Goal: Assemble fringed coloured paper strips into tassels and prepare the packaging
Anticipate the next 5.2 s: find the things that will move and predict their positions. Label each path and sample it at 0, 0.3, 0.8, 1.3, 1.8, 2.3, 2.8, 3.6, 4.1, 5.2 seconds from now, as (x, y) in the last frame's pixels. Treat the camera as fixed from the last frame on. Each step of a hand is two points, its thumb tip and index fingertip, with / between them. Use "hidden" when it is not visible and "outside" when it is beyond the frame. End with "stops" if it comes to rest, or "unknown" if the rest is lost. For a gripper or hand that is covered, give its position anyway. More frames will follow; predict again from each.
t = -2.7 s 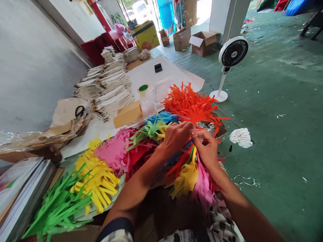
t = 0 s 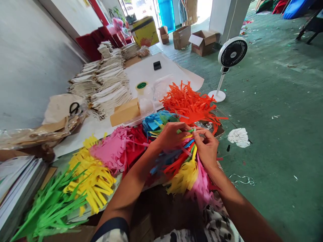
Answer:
multicoloured paper tassel bundle: (190, 160) (190, 159) (189, 159) (189, 161) (188, 160) (188, 161) (188, 161) (189, 160) (196, 169) (176, 190)
left hand: (189, 133)/(191, 133) (189, 133)/(190, 133) (191, 135)/(188, 132) (192, 136)/(186, 134) (187, 125)/(185, 131) (193, 129)/(187, 131) (192, 131)/(188, 129) (191, 126)/(191, 127) (190, 150)/(187, 139) (179, 170)/(175, 160)
right hand: (194, 133)/(193, 135) (193, 133)/(192, 135) (192, 134)/(191, 136) (192, 134)/(191, 137) (193, 133)/(193, 137) (192, 134)/(192, 139) (191, 134)/(190, 137) (192, 130)/(190, 131) (195, 133)/(194, 133) (170, 155)/(175, 153)

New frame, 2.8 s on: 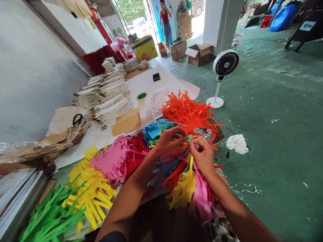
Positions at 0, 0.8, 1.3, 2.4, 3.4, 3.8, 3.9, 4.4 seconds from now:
multicoloured paper tassel bundle: (188, 169) (189, 169) (194, 178) (174, 200) (186, 218) outside outside (171, 215)
left hand: (190, 139)/(187, 137) (189, 135)/(189, 135) (188, 159)/(184, 148) (177, 179)/(174, 169) (190, 198)/(194, 173) (193, 225)/(194, 195) (196, 240)/(198, 209) (196, 210)/(200, 194)
right hand: (190, 142)/(189, 145) (190, 138)/(189, 139) (190, 142)/(190, 141) (166, 164)/(172, 162) (164, 164)/(172, 161) (166, 181)/(177, 173) (170, 198)/(184, 184) (194, 168)/(200, 173)

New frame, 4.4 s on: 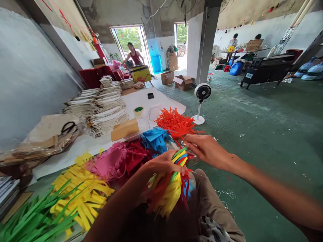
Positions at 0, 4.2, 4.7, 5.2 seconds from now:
multicoloured paper tassel bundle: (172, 179) hidden (204, 225) outside
right hand: (186, 145)/(189, 150) (236, 168)/(230, 162) (217, 192)/(201, 182) (205, 207)/(200, 194)

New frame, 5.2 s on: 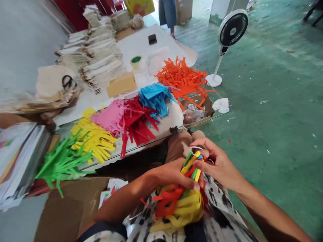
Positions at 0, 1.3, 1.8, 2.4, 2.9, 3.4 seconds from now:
multicoloured paper tassel bundle: (184, 192) (202, 180) (217, 224) (207, 173) (208, 147) (210, 153)
left hand: (202, 193)/(201, 186) (193, 183)/(215, 168) unknown
right hand: (191, 162)/(190, 151) (212, 179)/(213, 174) (220, 208)/(220, 206) (227, 144)/(207, 129) (199, 141)/(201, 141) (206, 151)/(202, 147)

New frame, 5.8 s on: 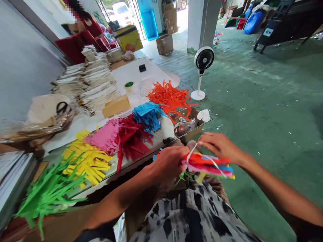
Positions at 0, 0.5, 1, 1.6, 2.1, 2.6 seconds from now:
multicoloured paper tassel bundle: (194, 165) (165, 146) (169, 145) (173, 155) (173, 156) (169, 143)
left hand: (183, 161)/(184, 161) (166, 150)/(169, 151) (173, 152)/(172, 149) (164, 152)/(166, 152) (163, 151)/(166, 149) (164, 148)/(167, 146)
right hand: (199, 153)/(200, 158) (189, 161)/(192, 166) (184, 152)/(188, 157) (181, 141)/(182, 146) (179, 143)/(182, 146) (176, 150)/(179, 155)

